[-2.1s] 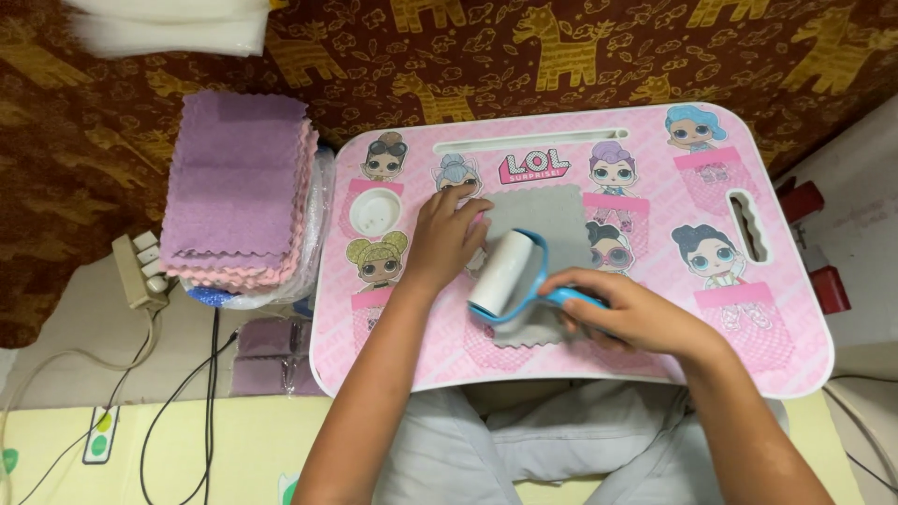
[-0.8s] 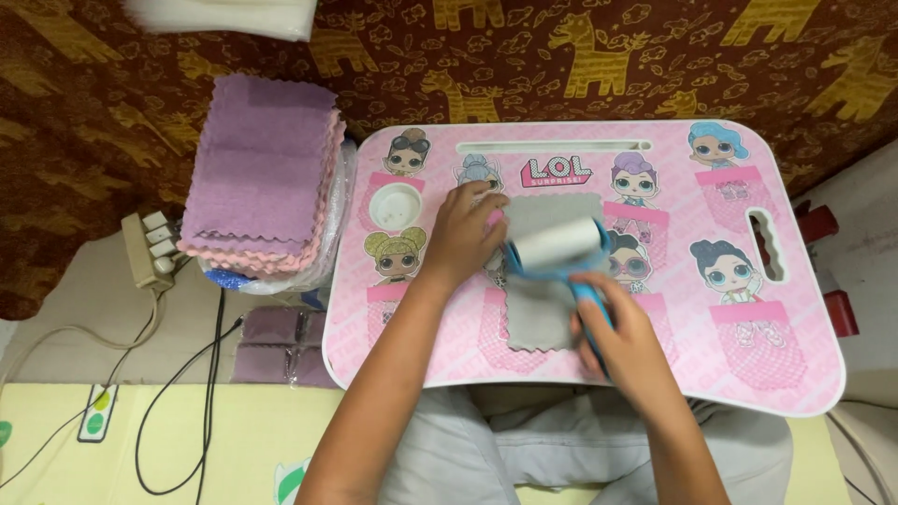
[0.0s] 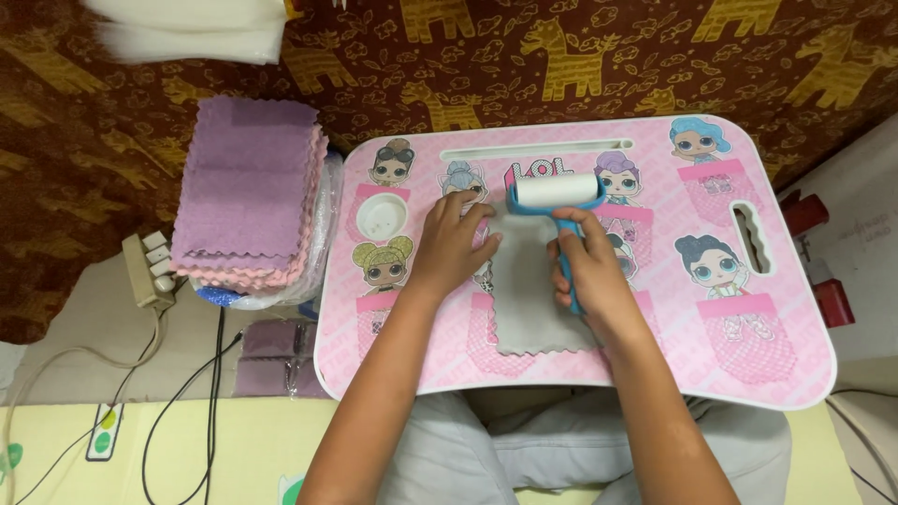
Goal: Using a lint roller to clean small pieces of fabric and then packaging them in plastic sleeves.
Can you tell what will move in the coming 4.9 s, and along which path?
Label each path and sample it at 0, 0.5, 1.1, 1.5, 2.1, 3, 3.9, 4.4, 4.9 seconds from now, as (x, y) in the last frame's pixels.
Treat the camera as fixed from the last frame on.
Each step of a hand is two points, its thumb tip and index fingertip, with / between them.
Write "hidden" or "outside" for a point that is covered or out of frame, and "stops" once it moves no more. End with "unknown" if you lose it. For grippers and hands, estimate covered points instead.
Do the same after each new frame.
blue-handled lint roller: (557, 194) (600, 335) (495, 278) (600, 331) (501, 206) (584, 276) (613, 344) (489, 300) (594, 341)
left hand: (497, 237)/(491, 215) (496, 235)/(491, 217) (488, 228)/(489, 216) (489, 229)/(490, 218) (451, 197)/(466, 186) (494, 232)/(495, 209) stops
right hand: (563, 231)/(554, 216) (641, 419)/(624, 387) (555, 299)/(530, 299) (681, 380)/(644, 370) (533, 236)/(515, 224) (599, 336)/(588, 312) (689, 409)/(663, 394) (553, 318)/(531, 325) (653, 415)/(627, 393)

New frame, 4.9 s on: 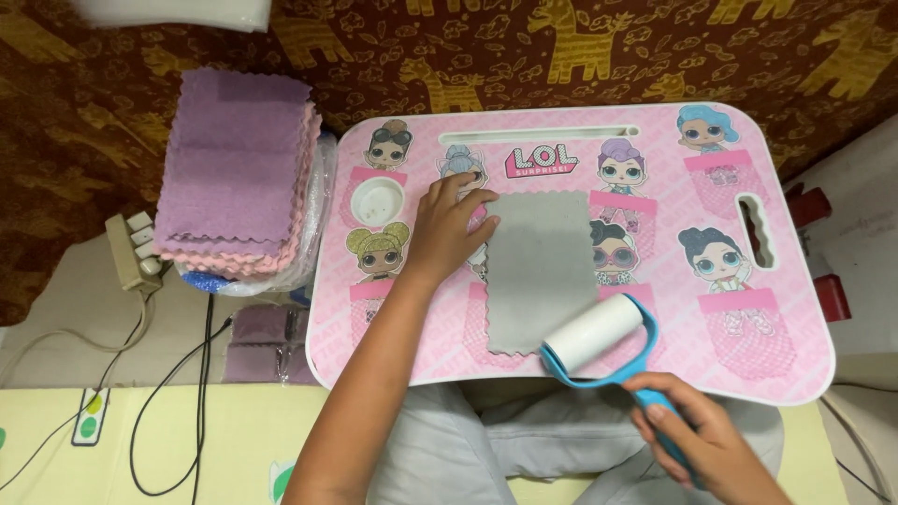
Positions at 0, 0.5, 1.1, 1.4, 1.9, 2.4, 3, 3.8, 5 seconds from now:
blue-handled lint roller: (593, 335) (508, 190) (601, 336) (572, 215) (599, 312) (523, 216) (612, 337) (582, 333) (602, 346)
left hand: (495, 220)/(494, 198) (455, 183)/(473, 170) (493, 220)/(491, 202) (489, 220)/(488, 203) (490, 220)/(487, 205) (465, 199)/(476, 188) (491, 219)/(489, 207) (491, 220)/(489, 209) (493, 226)/(490, 212)
right hand: (651, 412)/(625, 388) (536, 225)/(517, 212) (632, 419)/(616, 386) (584, 265)/(571, 238) (630, 385)/(611, 367) (555, 260)/(532, 245) (691, 395)/(660, 378) (654, 373)/(622, 378) (641, 438)/(620, 404)

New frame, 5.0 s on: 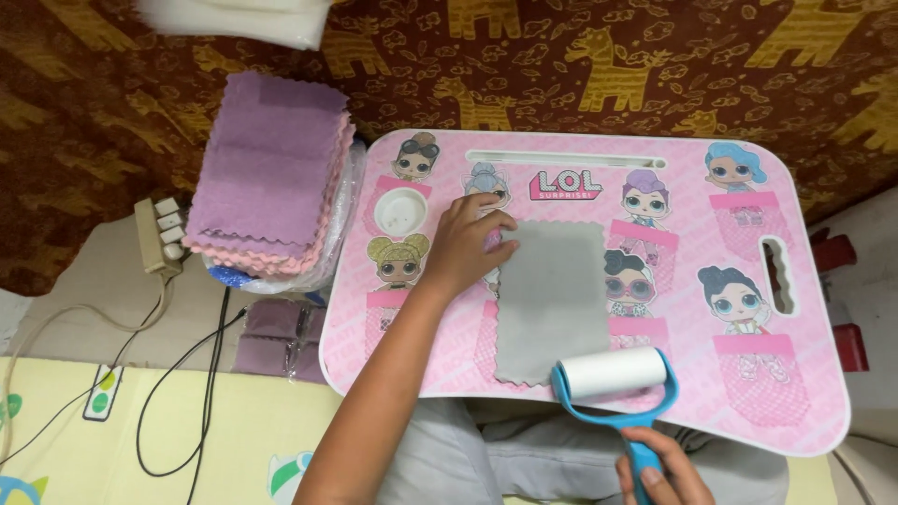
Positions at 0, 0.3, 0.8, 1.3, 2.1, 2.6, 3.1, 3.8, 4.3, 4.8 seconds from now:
blue-handled lint roller: (613, 375) (588, 249) (611, 338) (544, 238) (616, 359) (523, 329) (581, 333) (574, 314) (592, 305) (589, 270)
left hand: (514, 244)/(511, 231) (508, 241)/(510, 231) (520, 252)/(506, 232) (484, 210)/(498, 210) (510, 237)/(510, 232) (510, 237)/(509, 230) (511, 236)/(510, 229) (508, 239)/(508, 230) (509, 235)/(506, 231) (514, 241)/(505, 230)
right hand: (645, 472)/(626, 434) (600, 306)/(586, 279) (641, 421)/(624, 389) (579, 285)/(557, 268) (701, 400)/(674, 405) (595, 348)/(571, 355) (627, 404)/(603, 386) (615, 384)/(593, 363) (598, 375)/(586, 346) (596, 336)/(586, 309)

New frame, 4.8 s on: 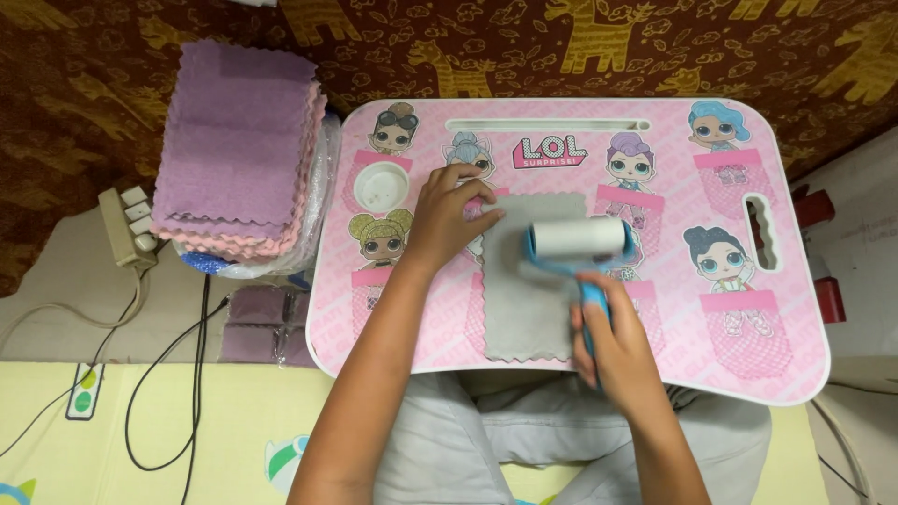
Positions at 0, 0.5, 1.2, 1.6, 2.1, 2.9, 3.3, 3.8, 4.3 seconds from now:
blue-handled lint roller: (578, 240) (592, 337) (580, 324) (593, 285) (517, 265) (495, 222) (552, 248) (584, 277) (568, 218)
left hand: (500, 214)/(490, 204) (504, 220)/(488, 207) (503, 220)/(490, 206) (503, 218)/(490, 207) (497, 212)/(493, 203) (468, 174)/(486, 174) (493, 205)/(494, 200) (494, 207)/(494, 204) (500, 215)/(502, 198)
right hand: (587, 306)/(576, 280) (671, 386)/(644, 384) (665, 341)/(641, 352) (676, 301)/(651, 313) (594, 271)/(569, 282) (558, 241)/(533, 240) (617, 277)/(590, 281) (605, 349)/(589, 317) (583, 277)/(569, 247)

